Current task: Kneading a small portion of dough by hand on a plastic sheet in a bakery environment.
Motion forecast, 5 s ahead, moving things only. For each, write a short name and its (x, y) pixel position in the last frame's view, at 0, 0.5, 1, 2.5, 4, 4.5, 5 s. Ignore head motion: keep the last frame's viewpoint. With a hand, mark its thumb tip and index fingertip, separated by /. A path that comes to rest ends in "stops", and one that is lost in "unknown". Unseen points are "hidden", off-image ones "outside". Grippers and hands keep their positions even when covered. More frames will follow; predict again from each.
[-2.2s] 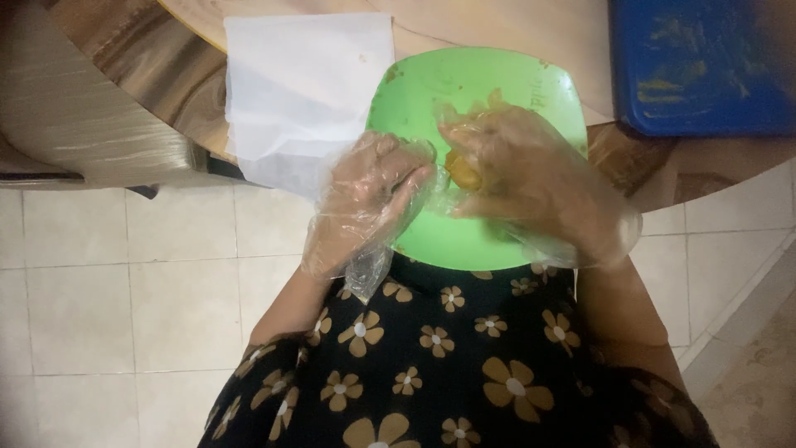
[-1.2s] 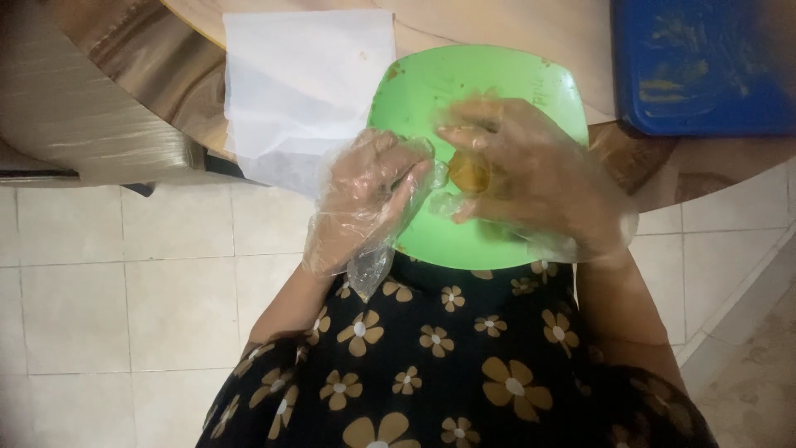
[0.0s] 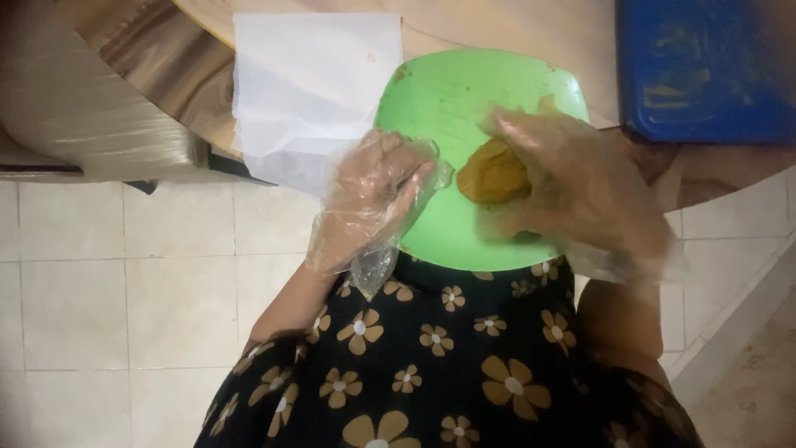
orange-brown dough lump: (494, 173) (494, 169) (493, 167) (486, 170) (472, 178) (476, 184) (489, 195)
right hand: (469, 224)/(475, 134) (515, 136)/(503, 166) (519, 169)/(515, 196) (504, 213)/(517, 185) (450, 222)/(429, 163) (473, 214)/(443, 205) (460, 213)/(491, 215)

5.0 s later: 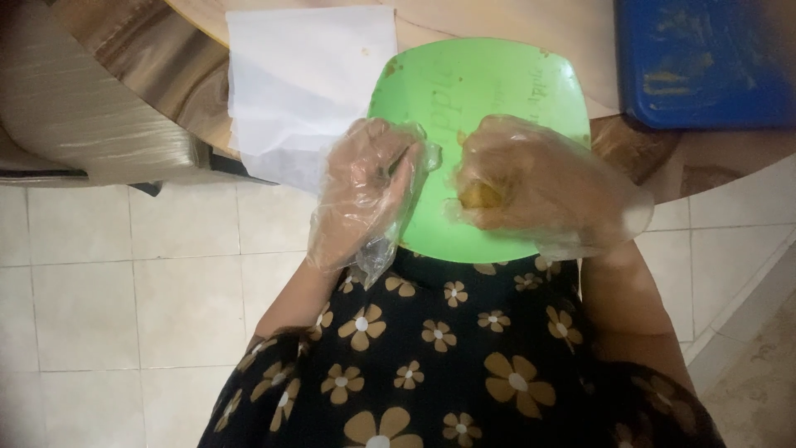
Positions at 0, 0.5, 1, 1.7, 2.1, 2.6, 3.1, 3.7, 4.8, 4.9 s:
orange-brown dough lump: (486, 189) (507, 193) (541, 145) (488, 163) (488, 162) (491, 144) (485, 160) (499, 130) (479, 146) (479, 146)
right hand: (458, 208)/(488, 210) (477, 214)/(507, 216) (515, 137)/(522, 139) (520, 166)/(462, 122) (452, 186)/(433, 155) (527, 116)/(524, 106) (454, 185)/(445, 135) (482, 152)/(481, 87) (542, 119)/(533, 139) (520, 151)/(508, 191)

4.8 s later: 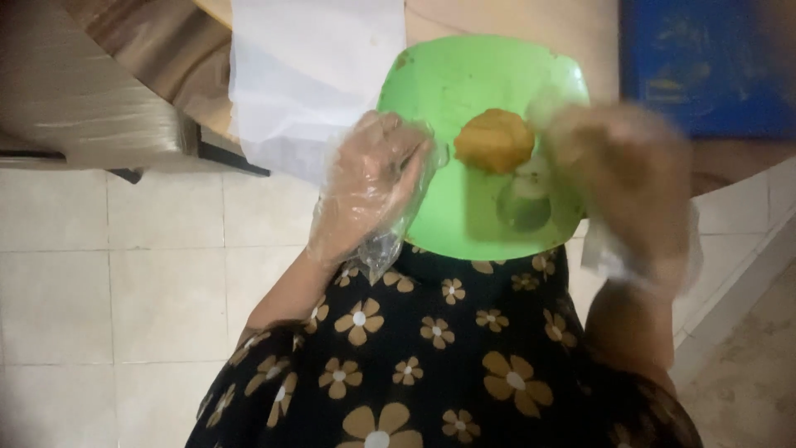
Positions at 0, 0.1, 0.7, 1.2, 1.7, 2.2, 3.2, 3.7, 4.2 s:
orange-brown dough lump: (494, 141) (494, 141) (491, 141) (498, 137) (493, 154) (504, 190) (543, 160) (501, 152) (512, 143)
green plastic plate: (484, 147) (485, 148) (487, 147) (488, 147) (491, 146) (496, 158) (496, 165) (482, 156) (481, 157)
left hand: (425, 141)/(428, 142) (426, 143)/(428, 142) (428, 140)/(433, 141) (428, 142)/(434, 141) (427, 138)/(433, 141) (428, 139)/(434, 140) (417, 145)/(422, 146) (404, 141)/(399, 162) (407, 142)/(404, 160)
right hand: (559, 117)/(549, 136) (535, 148)/(520, 188) (488, 156)/(494, 102) (493, 168)/(490, 100) (488, 189)/(460, 110) (479, 210)/(448, 181) (511, 171)/(481, 181) (502, 150)/(478, 111) (522, 132)/(509, 63)

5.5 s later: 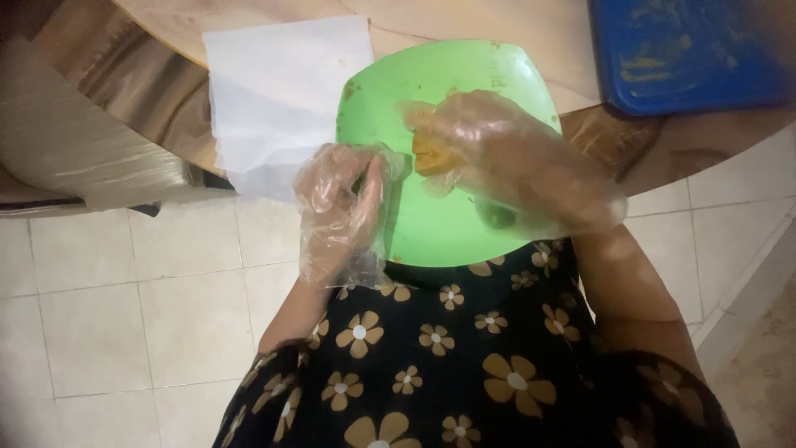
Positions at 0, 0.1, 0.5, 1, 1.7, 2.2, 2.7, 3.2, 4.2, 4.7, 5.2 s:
orange-brown dough lump: (443, 148) (443, 147) (448, 143) (450, 142) (456, 144) (456, 144) (456, 144) (456, 144) (443, 151) (446, 159) (450, 171)
left hand: (375, 154)/(379, 173) (376, 154)/(380, 169) (376, 154)/(380, 171) (375, 153)/(379, 166) (387, 160)/(387, 156) (543, 210)/(540, 195) (531, 222)/(561, 236) (565, 232)/(599, 235) (443, 231)/(449, 221) (458, 229)/(461, 220) (453, 221)/(450, 211)
right hand: (451, 179)/(419, 164) (448, 188)/(418, 163) (454, 114)/(448, 129) (486, 162)/(440, 145) (490, 113)/(490, 69) (543, 195)/outside (554, 114)/outside (432, 114)/(495, 7) (437, 210)/(424, 183) (459, 184)/(429, 193) (451, 202)/(424, 185)

